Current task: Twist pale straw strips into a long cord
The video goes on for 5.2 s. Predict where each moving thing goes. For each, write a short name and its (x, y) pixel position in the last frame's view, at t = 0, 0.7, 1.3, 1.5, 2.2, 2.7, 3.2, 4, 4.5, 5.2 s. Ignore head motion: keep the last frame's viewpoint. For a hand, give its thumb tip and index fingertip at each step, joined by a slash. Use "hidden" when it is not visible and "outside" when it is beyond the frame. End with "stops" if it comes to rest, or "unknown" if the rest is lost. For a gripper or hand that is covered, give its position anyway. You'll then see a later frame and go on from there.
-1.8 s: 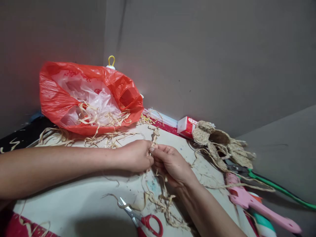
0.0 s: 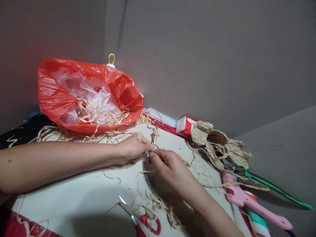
twisted pale straw cord: (155, 141) (155, 140) (155, 139) (155, 140) (161, 140) (162, 140) (163, 138) stops
thin curly straw strip: hidden hidden hidden hidden (112, 162) (112, 162) (108, 155) (112, 128) (101, 130) (111, 174)
left hand: (155, 148)/(150, 154) (155, 146)/(153, 150) (161, 150)/(154, 156) (161, 152)/(153, 157) (148, 142)/(145, 147) (122, 121)/(118, 123) (122, 129)/(118, 132) (124, 103)/(125, 101) (111, 106)/(110, 107) (116, 168)/(112, 173)
right hand: (149, 154)/(149, 167) (136, 207)/(139, 213) (150, 143)/(155, 156) (152, 145)/(160, 158) (155, 144)/(165, 156) (160, 144)/(169, 155) (160, 143)/(169, 155) (160, 143)/(168, 155) stops

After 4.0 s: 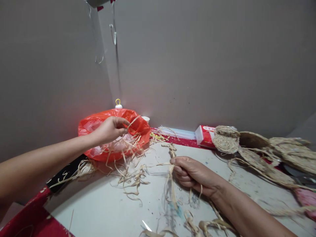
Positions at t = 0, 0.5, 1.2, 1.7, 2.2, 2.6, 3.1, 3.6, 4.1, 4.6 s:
thin curly straw strip: (122, 152) (116, 155) (131, 193) (118, 173) (120, 158) (116, 163) (127, 177) (128, 182) (135, 176) (127, 173)
left hand: (130, 133)/(131, 131) (122, 136)/(122, 137) (135, 188)/(132, 193) (148, 146)/(144, 149) (140, 118)/(141, 120) (138, 130)/(138, 128) (165, 167)/(164, 166) (168, 168)/(165, 165) (166, 166)/(165, 165) (163, 165)/(163, 166)
right hand: (170, 160)/(183, 172) (170, 161)/(183, 172) (169, 162)/(184, 172) (169, 162)/(182, 173) (168, 162)/(183, 174) (167, 163)/(182, 174) (167, 162)/(182, 174) (167, 162)/(181, 175) (167, 162)/(179, 175) (164, 165)/(171, 175)

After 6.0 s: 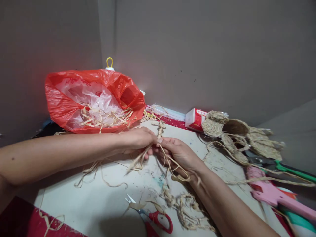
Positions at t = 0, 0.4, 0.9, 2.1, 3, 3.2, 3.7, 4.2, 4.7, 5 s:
thin curly straw strip: (100, 163) (100, 166) (100, 164) (99, 170) (99, 169) (99, 169) (96, 166) (95, 179) (97, 179) (95, 165)
left hand: (158, 143)/(160, 147) (154, 145)/(153, 151) (158, 148)/(154, 152) (160, 149)/(148, 151) (163, 149)/(159, 156) (163, 152)/(158, 158) (155, 150)/(153, 156) (153, 149)/(154, 153) (154, 150)/(159, 146) (145, 132)/(138, 141)
right hand: (155, 140)/(159, 149) (156, 145)/(160, 152) (156, 149)/(159, 156) (154, 159)/(154, 165) (153, 137)/(158, 155) (155, 138)/(163, 155) (156, 145)/(165, 155) (151, 141)/(161, 152) (151, 140)/(160, 151) (154, 140)/(158, 145)

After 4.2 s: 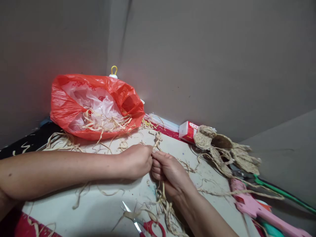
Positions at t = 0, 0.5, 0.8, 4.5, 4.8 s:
twisted pale straw cord: (157, 145) (157, 143) (157, 142) hidden (163, 142)
thin curly straw strip: (91, 184) (93, 184) (94, 169) hidden hidden
long pale straw strip: hidden hidden hidden (7, 178) (18, 175)
left hand: (151, 157)/(152, 160) (152, 158)/(156, 154) (145, 139)/(138, 148) (72, 144)/(77, 140) (80, 155)/(80, 157)
right hand: (150, 149)/(159, 160) (150, 148)/(158, 159) (153, 148)/(156, 154) unknown

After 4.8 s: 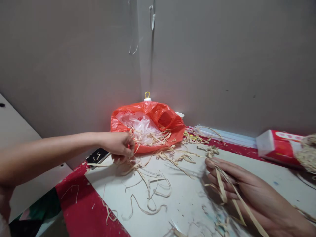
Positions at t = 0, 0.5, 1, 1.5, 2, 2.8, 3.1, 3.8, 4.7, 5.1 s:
twisted pale straw cord: (211, 155) (212, 155) (212, 155) (213, 155) (208, 154) (203, 156) stops
long pale straw strip: (104, 165) (115, 157) (150, 181) (148, 185) (154, 190) (180, 177) (179, 176) (191, 166) (180, 181) (181, 180)
left hand: (131, 159)/(131, 160) (117, 149)/(118, 152) (144, 184)/(151, 190) (170, 175)/(167, 175) (177, 171)/(178, 176) (193, 164)/(197, 166) (194, 164)/(193, 167) (193, 167)/(195, 174) (197, 170)/(195, 175) (199, 170)/(195, 177)

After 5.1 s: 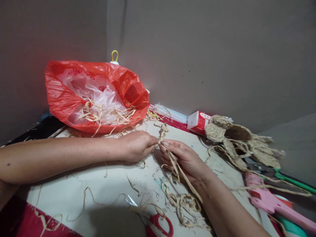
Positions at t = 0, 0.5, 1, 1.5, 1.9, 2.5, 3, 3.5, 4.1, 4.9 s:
left hand: (156, 147)/(152, 154) (156, 145)/(152, 151) (158, 144)/(153, 150) (159, 148)/(154, 152) (156, 150)/(149, 155) (161, 151)/(154, 156) (167, 151)/(156, 156) (160, 152)/(157, 158) (152, 150)/(151, 159) (148, 161)/(149, 163)
right hand: (161, 144)/(166, 153) (161, 145)/(165, 153) (156, 150)/(162, 154) (152, 151)/(157, 157) (157, 154)/(162, 163) (153, 162)/(153, 170) (148, 179)/(167, 199) (153, 145)/(162, 160) (153, 148)/(157, 159) (150, 150)/(160, 159)

